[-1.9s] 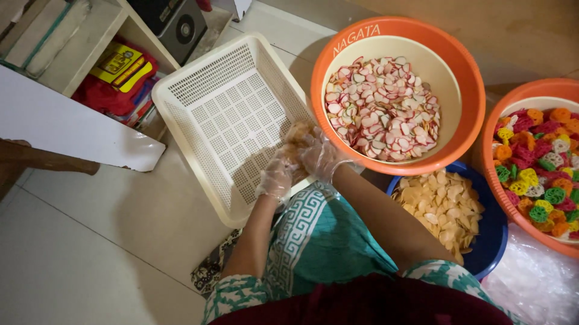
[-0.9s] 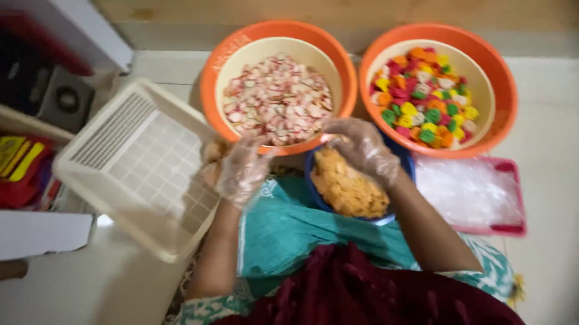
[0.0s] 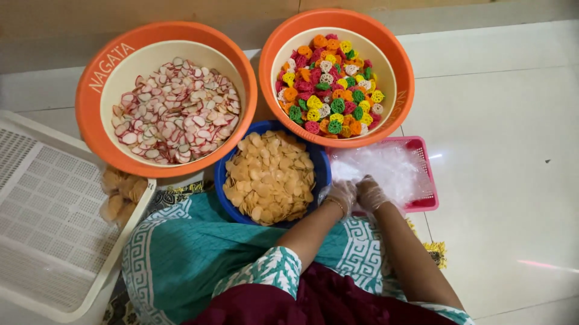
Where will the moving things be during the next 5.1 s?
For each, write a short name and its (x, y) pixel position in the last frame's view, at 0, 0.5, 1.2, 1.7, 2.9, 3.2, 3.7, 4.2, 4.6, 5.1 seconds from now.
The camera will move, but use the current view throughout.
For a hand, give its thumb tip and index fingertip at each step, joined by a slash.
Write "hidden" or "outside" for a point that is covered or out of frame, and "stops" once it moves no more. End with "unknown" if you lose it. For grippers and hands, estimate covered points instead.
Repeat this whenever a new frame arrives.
small clear plastic bag: (355, 183) (374, 180) (298, 150) (267, 158) (286, 148) (276, 149) (262, 161) (267, 179) (267, 167) (264, 162)
left hand: (353, 189)/(350, 180) (367, 182)/(362, 184) (277, 147)/(273, 150) (251, 157)/(251, 160) (256, 146)/(265, 143) (248, 147)/(258, 143) (252, 156)/(248, 151) (274, 165)/(270, 162) (249, 152)/(250, 160) (244, 140)/(246, 154)
right hand: (351, 194)/(352, 190) (379, 179)/(384, 183) (316, 174)/(315, 154) (285, 178)/(291, 178) (376, 166)/(391, 155) (307, 171)/(307, 163) (272, 158)/(282, 164) (265, 166)/(261, 171) (274, 161)/(280, 165) (272, 159)/(277, 158)

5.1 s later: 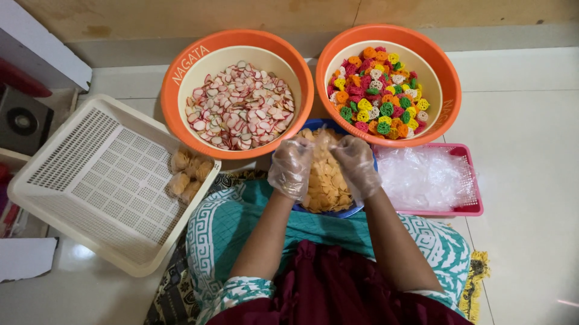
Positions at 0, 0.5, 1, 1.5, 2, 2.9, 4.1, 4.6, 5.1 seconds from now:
small clear plastic bag: (320, 152) (303, 150) (305, 146) (314, 150) (317, 151) (318, 151) (319, 148) (313, 148) (312, 150)
left hand: (303, 131)/(303, 143) (302, 132)/(295, 143) (302, 135)/(296, 142) (315, 139)/(308, 147) (323, 143)/(317, 148) (330, 147)/(324, 156) (325, 143)/(328, 146) (300, 136)/(304, 141) (286, 136)/(301, 147)
right hand: (329, 148)/(332, 148) (316, 188)/(330, 171) (326, 176)/(327, 174) (323, 148)/(321, 147) (324, 149)/(325, 147) (325, 137)/(322, 132) (326, 153)/(335, 146) (329, 145)/(327, 137) (322, 150)/(320, 153)

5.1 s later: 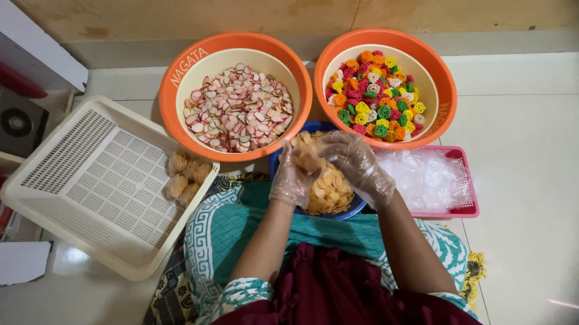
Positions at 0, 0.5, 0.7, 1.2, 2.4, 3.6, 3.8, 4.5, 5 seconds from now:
small clear plastic bag: (310, 153) (307, 155) (306, 154) (302, 152) (316, 163) (318, 164) (318, 164) (322, 166) (318, 163)
left hand: (284, 139)/(300, 150) (281, 139)/(298, 149) (280, 138)/(298, 147) (277, 140)/(295, 146) (287, 150)/(302, 162) (294, 152)/(305, 162) (295, 152)/(306, 163) (308, 154)/(318, 163) (297, 146)/(313, 156)
right hand: (321, 154)/(319, 156) (351, 131)/(351, 125) (318, 172)/(328, 156) (314, 189)/(319, 180) (333, 155)/(329, 142) (340, 155)/(330, 145) (345, 148)/(336, 138) (326, 136)/(325, 130) (346, 125)/(341, 120)

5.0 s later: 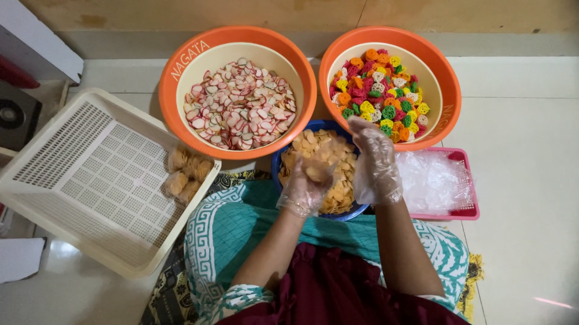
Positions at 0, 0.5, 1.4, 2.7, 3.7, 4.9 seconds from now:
small clear plastic bag: (322, 162) (308, 156) (308, 155) (319, 164) (325, 166) (319, 161)
left hand: (302, 144)/(317, 155) (283, 139)/(307, 144) (287, 144)/(302, 144) (298, 149)/(307, 156) (307, 152)/(319, 161) (302, 147)/(313, 149)
right hand: (354, 125)/(348, 119) (317, 199)/(326, 182) (343, 178)/(347, 177) (344, 152)/(342, 144) (337, 141)/(338, 136) (350, 135)/(349, 130)

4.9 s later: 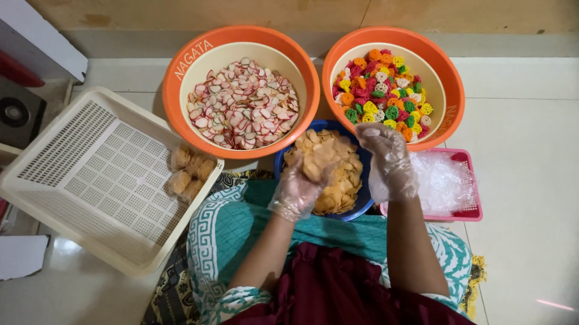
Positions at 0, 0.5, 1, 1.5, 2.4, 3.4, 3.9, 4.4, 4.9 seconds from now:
small clear plastic bag: (320, 161) (306, 156) (306, 156) (312, 160) (321, 166) (310, 161) (307, 161) (307, 161) (316, 164)
handful of tan crackers: hidden hidden (334, 183) (368, 143) (341, 164) hidden hidden hidden hidden
left hand: (304, 147)/(315, 148) (291, 152)/(295, 146) (291, 152)/(296, 147) (291, 148)/(297, 144) (301, 155)/(306, 151) (288, 150)/(301, 153) (286, 150)/(297, 151) (284, 150)/(294, 153) (289, 151)/(301, 156)
right hand: (352, 135)/(351, 130) (312, 193)/(321, 179) (325, 182)/(327, 182) (356, 145)/(367, 150) (349, 158)/(347, 145) (325, 183)/(334, 173) (332, 185)/(329, 186) (338, 175)/(342, 175) (340, 144)/(351, 145)

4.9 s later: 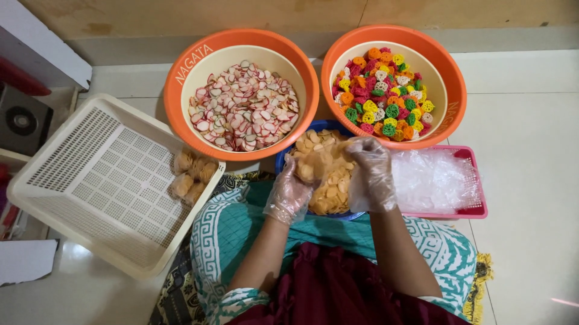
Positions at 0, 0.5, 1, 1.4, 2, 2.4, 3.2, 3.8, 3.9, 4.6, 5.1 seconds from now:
small clear plastic bag: (316, 165) (319, 170) (306, 164) (302, 159) (304, 162) (306, 163) (314, 165) (321, 170) (321, 170) (305, 160) (305, 160)
handful of tan crackers: hidden hidden hidden hidden hidden (336, 183) (360, 135) (331, 162) (329, 163) hidden hidden
left hand: (289, 152)/(301, 157) (300, 159)/(310, 163) (289, 156)/(299, 158) (283, 155)/(294, 156) (284, 154)/(296, 156) (286, 154)/(297, 155) (294, 154)/(303, 157) (299, 155)/(312, 160) (301, 157)/(316, 161) (281, 153)/(295, 153) (281, 151)/(296, 150)
right hand: (339, 145)/(349, 145) (320, 163)/(322, 160) (345, 154)/(345, 155) (323, 199)/(330, 191) (327, 191)/(328, 189) (333, 184)/(332, 184) (347, 138)/(350, 143) (331, 172)/(336, 143) (332, 170)/(334, 143) (321, 179)/(327, 167) (310, 191)/(317, 188)

